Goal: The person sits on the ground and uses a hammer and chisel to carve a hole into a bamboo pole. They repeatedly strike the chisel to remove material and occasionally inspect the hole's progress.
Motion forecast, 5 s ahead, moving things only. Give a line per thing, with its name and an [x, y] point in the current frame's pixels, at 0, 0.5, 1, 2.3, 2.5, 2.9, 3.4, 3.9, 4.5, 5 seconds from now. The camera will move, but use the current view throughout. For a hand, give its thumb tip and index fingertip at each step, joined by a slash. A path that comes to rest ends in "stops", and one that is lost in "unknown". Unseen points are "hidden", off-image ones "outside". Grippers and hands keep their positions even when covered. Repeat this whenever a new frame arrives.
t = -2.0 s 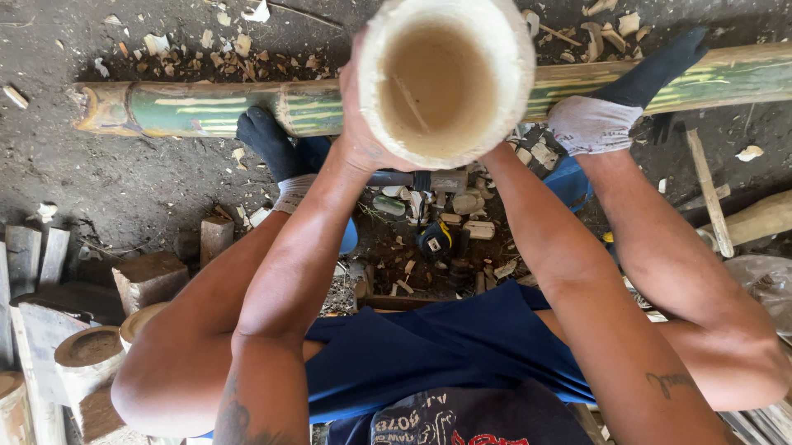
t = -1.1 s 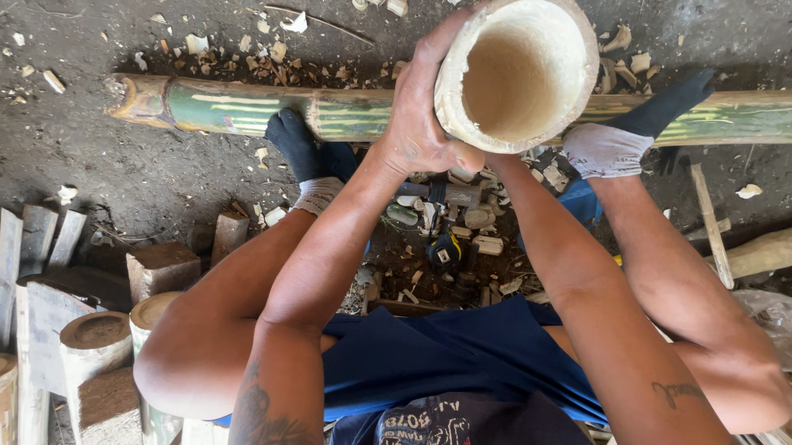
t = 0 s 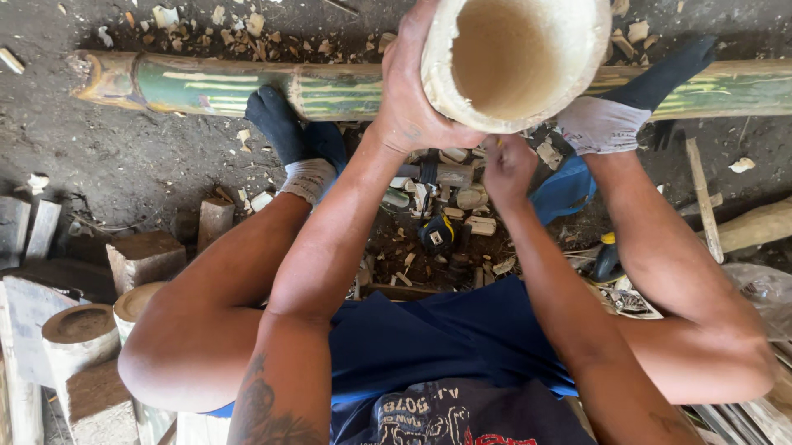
tan hollow bamboo tube: [515, 59] [536, 73] [534, 90] [543, 70] [541, 57] [519, 26] outside outside outside outside
yellow pencil: hidden [420, 159] hidden hidden hidden [384, 47] [421, 47] [452, 47] [482, 106] [465, 232]
left hand: [500, 113]/outside [493, 134]/[465, 7] [496, 143]/[461, 18] [492, 136]/outside [486, 124]/outside [489, 107]/outside [468, 64]/outside outside [454, 15]/outside outside
right hand: [489, 137]/[491, 150] [414, 156]/[422, 144] [447, 137]/[446, 117] [467, 94]/[470, 77] [468, 80]/[470, 62] [375, 48]/[370, 30] [414, 13]/outside [447, 32]/[450, 41] [479, 80]/[489, 103] [475, 167]/[481, 167]

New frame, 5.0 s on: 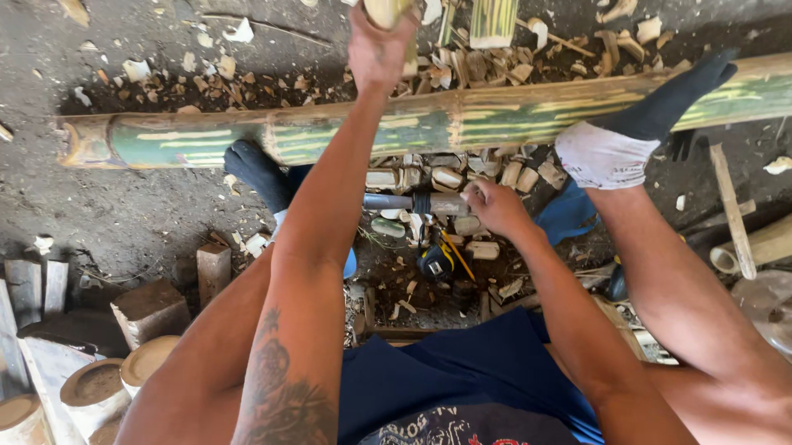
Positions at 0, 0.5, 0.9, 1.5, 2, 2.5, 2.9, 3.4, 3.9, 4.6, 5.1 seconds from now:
tan hollow bamboo tube: [390, 12] [400, 36] stops
claw hammer with wooden handle: [730, 204] [730, 204] [736, 194] [770, 152] [497, 202] [497, 175] [499, 174] [495, 180] [337, 143] [291, 170] [259, 177]
chisel with wooden handle: [420, 203] [420, 203] [420, 203] [420, 203] [414, 201] [357, 124] [344, 118] [360, 96] [350, 119] [327, 137] [328, 127]
left hand: [410, 17]/[362, 1] [666, 162]/[686, 142] [704, 219]/[727, 202] [550, 185]/[550, 176] [438, 206]/[445, 188] [385, 115]/[367, 79] [360, 90]/[344, 85] [390, 78]/[388, 73] [387, 89]/[382, 82] [360, 103]/[356, 93] [367, 106]/[360, 92]
right hand: [464, 196]/[471, 194] [684, 136]/[678, 142] [698, 177]/[733, 161] [760, 168]/[762, 158] [485, 190]/[482, 185] [483, 157]/[491, 156] [485, 157]/[496, 155] [482, 161]/[492, 161] [379, 138]/[375, 104] [342, 160]/[341, 139] [306, 172]/[305, 132]

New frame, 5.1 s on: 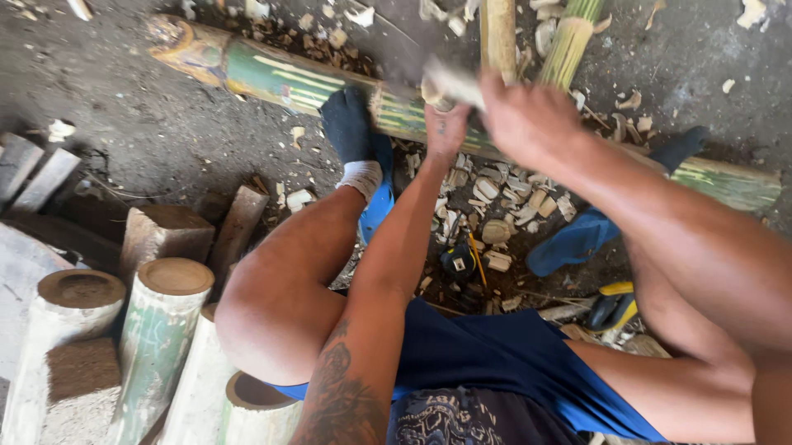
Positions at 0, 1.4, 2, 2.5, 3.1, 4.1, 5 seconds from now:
claw hammer with wooden handle: [468, 89] outside [539, 142] [544, 170] [550, 170] [551, 170] [789, 220]
chisel with wooden handle: [439, 101] [435, 102] [449, 111] [478, 81] [519, 62] [611, 84] [638, 130]
left hand: [469, 98]/[464, 87] [464, 101]/[461, 93] [452, 99]/[432, 89] [472, 60]/[473, 62] [523, 49]/[501, 29] [599, 100]/[605, 67] [597, 151]/[626, 109]
right hand: [491, 102]/[496, 74] [461, 46]/outside [537, 156]/[545, 152] [536, 163]/[537, 173] [544, 163]/[540, 173] [546, 162]/[540, 168] outside/[778, 214]

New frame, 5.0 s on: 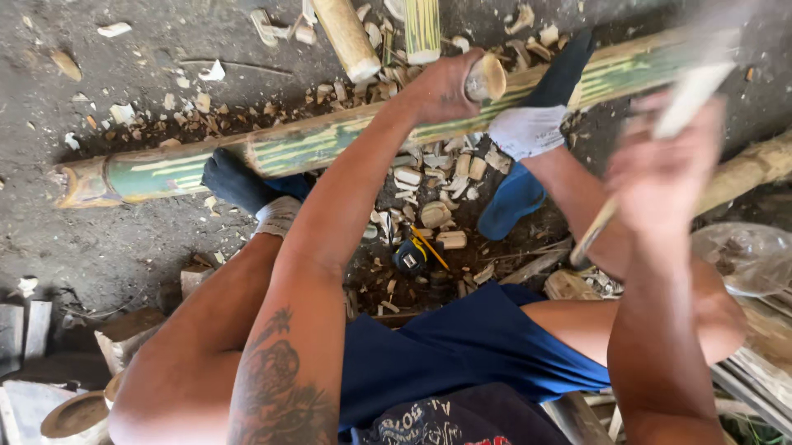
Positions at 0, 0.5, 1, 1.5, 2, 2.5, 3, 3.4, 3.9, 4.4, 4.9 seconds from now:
claw hammer with wooden handle: [668, 124] [750, 126] [637, 129] [607, 137] [497, 156] [484, 183] [484, 189] [485, 186] [407, 83] [245, 80] [119, 106]
chisel with wooden handle: [473, 84] [470, 84] [468, 93] [467, 100] [450, 93] [310, 76] [322, 97] [317, 95] [309, 111] [312, 113] [299, 113]
left hand: [471, 109]/[482, 50] [467, 115]/[479, 60] [463, 123]/[475, 71] [463, 128]/[475, 81] [450, 133]/[452, 75] [307, 51]/[290, 32] [313, 70]/[304, 67] [320, 69]/[313, 63] [335, 98]/[329, 90] [340, 103]/[333, 91] [335, 104]/[320, 85]
right hand: [679, 127]/[653, 121] [693, 134]/[688, 122] [679, 116]/[646, 119] [626, 131]/[618, 129] [489, 174]/[497, 163] [473, 190]/[476, 186] [469, 193]/[473, 191] [472, 192]/[476, 188] [425, 124]/[417, 97] [294, 125]/[266, 70] [209, 125]/[173, 102]

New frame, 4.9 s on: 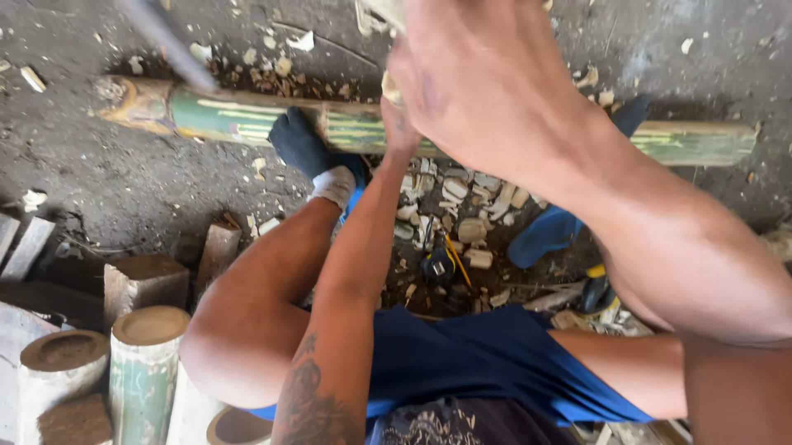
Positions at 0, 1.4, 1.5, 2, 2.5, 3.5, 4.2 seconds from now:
claw hammer with wooden handle: [377, 10] [520, 185] [523, 188] [519, 191] [518, 195] [578, 136] [656, 127]
chisel with wooden handle: [392, 91] [454, 36] [487, 16] [423, 74] [509, 48] [533, 98] [526, 91]
left hand: [428, 91]/[418, 72] [479, 23]/[467, 16] [502, 20]/outside [442, 46]/[415, 37] [543, 50]/[526, 17] [537, 116]/[546, 74] [538, 115]/[543, 65]
right hand: [431, 50]/[430, 19] [515, 192]/[517, 188] [513, 192]/[515, 188] [508, 193]/[512, 188] [506, 198]/[511, 193] [580, 152]/[592, 137] [666, 132]/[659, 121]

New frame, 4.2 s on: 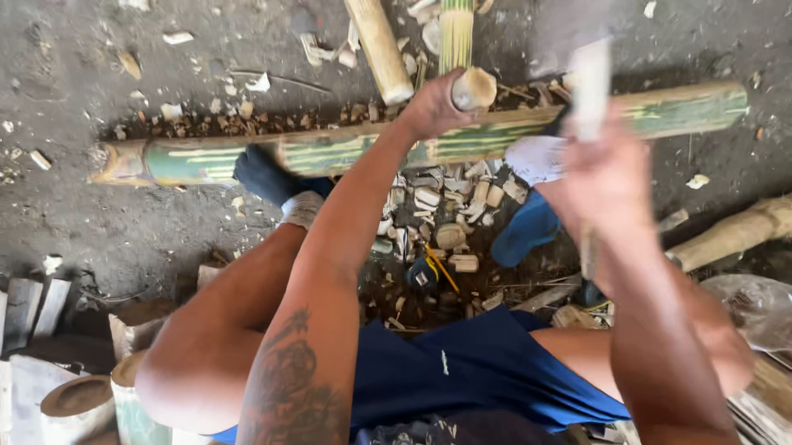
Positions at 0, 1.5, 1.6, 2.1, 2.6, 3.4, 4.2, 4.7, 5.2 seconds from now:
claw hammer with wooden handle: [588, 117] [491, 213] [489, 217] [488, 217] [477, 146] [335, 172] [195, 153] [443, 159] [499, 220]
chisel with wooden handle: [463, 95] [359, 113] [347, 125] [341, 145] [347, 139] [336, 162] [338, 158] [352, 146] [326, 108]
left hand: [478, 117]/[475, 66] [350, 97]/[328, 73] [346, 112]/[327, 92] [340, 133]/[327, 126] [371, 128]/[345, 118] [361, 141]/[343, 133] [361, 148]/[350, 134] [370, 132]/[356, 123] [334, 90]/[303, 77]
right hand: [598, 122]/[590, 111] [483, 217]/[485, 212] [482, 222]/[483, 215] [482, 222]/[483, 216] [475, 171]/[477, 152] [363, 168]/[359, 152] [283, 173]/[276, 159] [449, 183]/[450, 161] [489, 221]/[490, 218]

